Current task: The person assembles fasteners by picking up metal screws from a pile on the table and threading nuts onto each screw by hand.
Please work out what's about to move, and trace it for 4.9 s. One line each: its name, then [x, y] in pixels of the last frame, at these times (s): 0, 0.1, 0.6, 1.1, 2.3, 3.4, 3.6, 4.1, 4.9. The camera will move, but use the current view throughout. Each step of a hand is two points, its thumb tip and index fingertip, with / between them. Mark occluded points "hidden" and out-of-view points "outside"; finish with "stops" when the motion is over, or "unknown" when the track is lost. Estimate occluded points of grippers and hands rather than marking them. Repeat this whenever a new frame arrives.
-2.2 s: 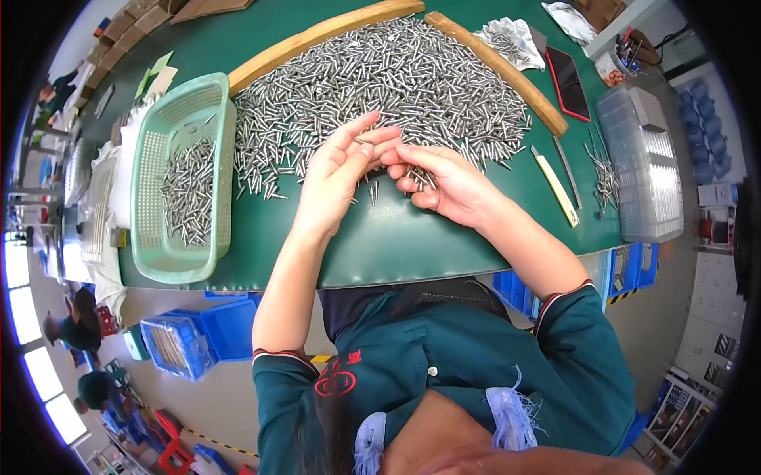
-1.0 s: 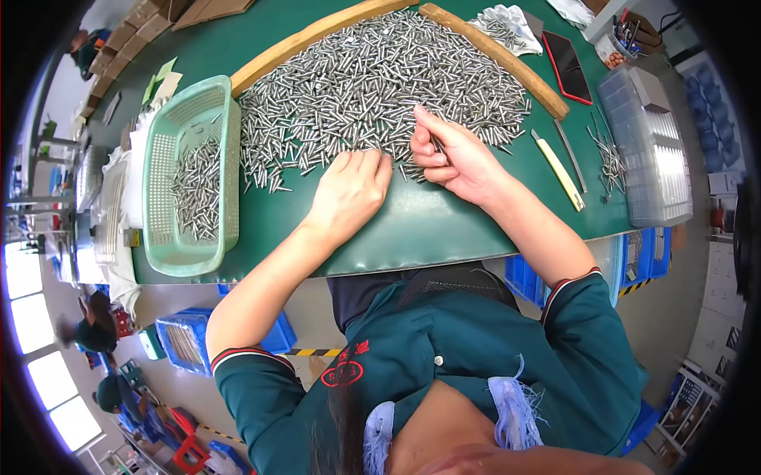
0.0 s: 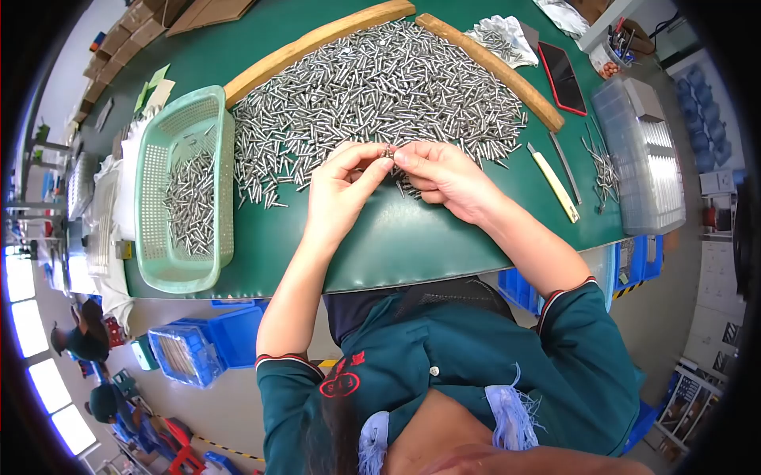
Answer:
handful of metal screws: hidden hidden hidden [415, 175] [423, 178] [433, 181] [424, 188] stops
small silver screws: [389, 153] [389, 153] [392, 153] [400, 161] [405, 161] hidden hidden hidden hidden
small silver screws: hidden hidden hidden hidden hidden [342, 215] [360, 184] [383, 168] [391, 172]
left hand: [388, 164]/[389, 151] [388, 164]/[391, 151] [386, 167]/[388, 148] [392, 167]/[395, 147] [399, 170]/[397, 146] [334, 218]/[331, 210] [354, 196]/[354, 186] [378, 179]/[377, 169] [391, 190]/[384, 167]
right hand: [399, 154]/[394, 166] [398, 156]/[394, 166] [399, 157]/[393, 163] [405, 147]/[395, 162] [409, 145]/[397, 168] [413, 135]/[416, 168] [398, 153]/[387, 177] [389, 170]/[391, 183] [398, 157]/[392, 186]

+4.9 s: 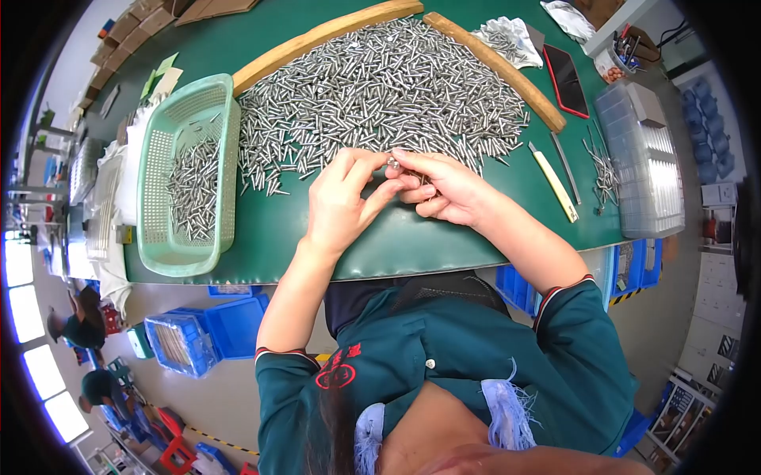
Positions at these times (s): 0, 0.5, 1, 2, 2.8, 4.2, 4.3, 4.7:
handful of metal screws: [423, 182] [445, 153] [436, 163] [434, 168] hidden [431, 182] [433, 178] [433, 169]
small silver screws: hidden hidden hidden hidden [398, 141] [404, 160] [406, 152] [413, 150]
left hand: [392, 180]/[387, 157] [343, 181]/[349, 166] [361, 196]/[354, 184] [367, 175]/[366, 175] [395, 151]/[393, 141] [408, 172]/[401, 125] [411, 170]/[402, 127] [413, 171]/[409, 133]
right hand: [401, 148]/[394, 176] [433, 115]/[433, 140] [422, 126]/[420, 150] [417, 128]/[415, 156] [408, 144]/[395, 151] [409, 143]/[406, 168] [415, 136]/[407, 161] [419, 136]/[411, 156]

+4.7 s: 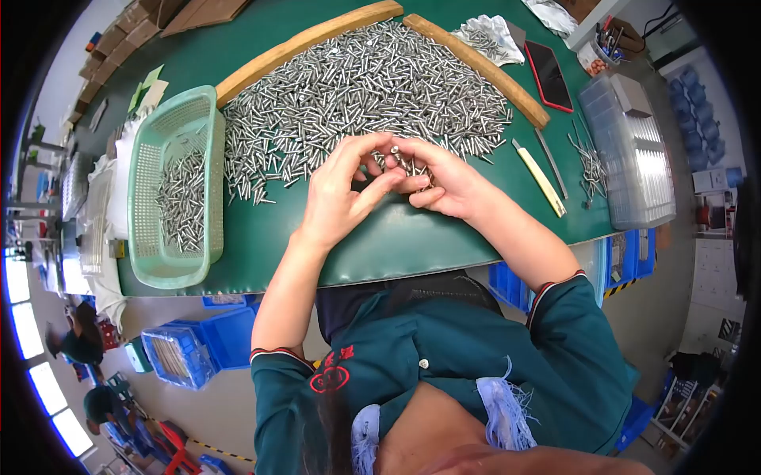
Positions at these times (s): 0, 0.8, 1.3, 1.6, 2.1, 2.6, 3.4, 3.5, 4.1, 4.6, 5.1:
handful of metal screws: [415, 171] [448, 145] [442, 152] [438, 154] [431, 156] hidden hidden hidden hidden [415, 178] [416, 170]
small silver screws: hidden hidden hidden hidden [360, 153] [377, 151] [379, 150] [381, 153] [375, 152] [392, 160] [405, 160]
left hand: [394, 175]/[388, 137] [386, 197]/[378, 184] [344, 195]/[348, 182] [341, 192]/[352, 171] [356, 167]/[357, 156] [378, 159]/[381, 146] [377, 161]/[378, 147] [379, 163]/[380, 149] [375, 160]/[378, 152] [404, 187]/[391, 148] [408, 194]/[399, 147]
right hand: [399, 139]/[392, 159] [439, 95]/[450, 127] [430, 101]/[442, 133] unknown

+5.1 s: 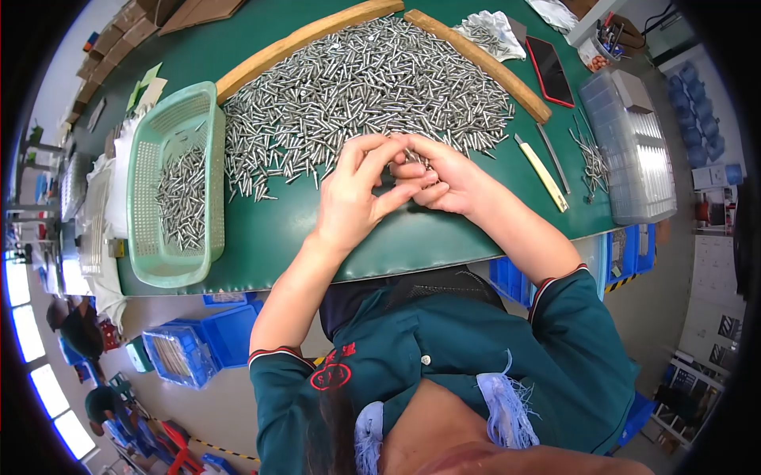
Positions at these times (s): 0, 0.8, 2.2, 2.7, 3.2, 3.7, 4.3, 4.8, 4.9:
handful of metal screws: [420, 165] [455, 135] [440, 156] [440, 157] [436, 160] [434, 163] [426, 174] [421, 176] [420, 176]
small silver screws: hidden hidden hidden hidden hidden hidden [382, 141] [389, 157] [391, 157]
left hand: [412, 188]/[404, 142] [363, 173]/[358, 160] [331, 178]/[327, 172] [341, 176]/[334, 169] [330, 200]/[335, 186] [322, 195]/[330, 182] [381, 149]/[388, 135] [396, 168]/[394, 145] [403, 171]/[394, 143]
right hand: [401, 134]/[396, 156] [456, 89]/[442, 102] [422, 110]/[420, 132] [420, 113]/[419, 136] [418, 116]/[414, 139] [413, 120]/[409, 143] [395, 143]/[396, 159] [395, 138]/[395, 171] [395, 137]/[389, 169]

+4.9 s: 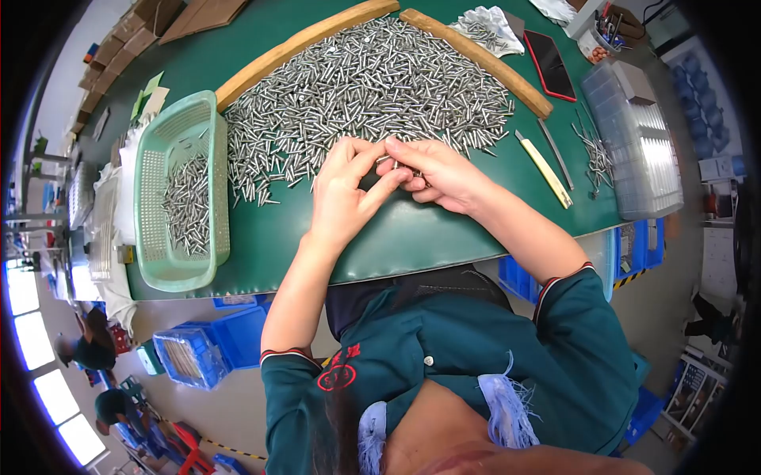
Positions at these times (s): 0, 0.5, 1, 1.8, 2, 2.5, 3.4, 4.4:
handful of metal screws: [417, 177] [424, 176] [422, 162] [427, 165] [427, 165] [421, 166] [424, 176] hidden
left hand: [401, 172]/[391, 144] [397, 167]/[393, 135] [317, 159]/[314, 146] [315, 183]/[309, 179] [332, 186]/[317, 178] [319, 188]/[320, 189] [385, 147]/[388, 137] [378, 148]/[382, 136]
right hand: [391, 139]/[387, 171] [401, 133]/[394, 156] [408, 123]/[397, 143] [409, 119]/[406, 145] [409, 121]/[404, 147] [402, 127]/[399, 156] [400, 136]/[399, 160] [391, 140]/[383, 160]

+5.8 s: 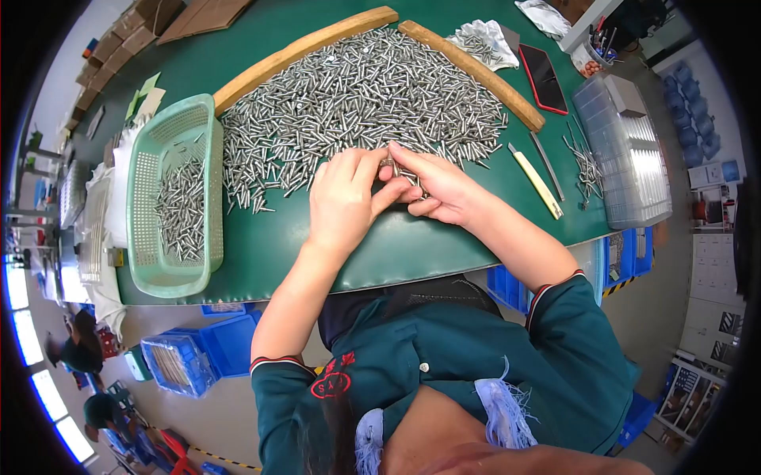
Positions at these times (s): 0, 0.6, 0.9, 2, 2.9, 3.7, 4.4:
handful of metal screws: [410, 180] [453, 145] [433, 157] [431, 160] [428, 161] [432, 163] [433, 171]
left hand: [396, 182]/[387, 154] [453, 264]/[463, 229] outside outside outside outside/[383, 445] [338, 185]/[334, 171]
right hand: [395, 143]/[386, 174] [437, 106]/[442, 121] [422, 119]/[423, 135] [421, 119]/[421, 139] [418, 122]/[417, 142] [421, 125]/[405, 126] [421, 120]/[434, 152]

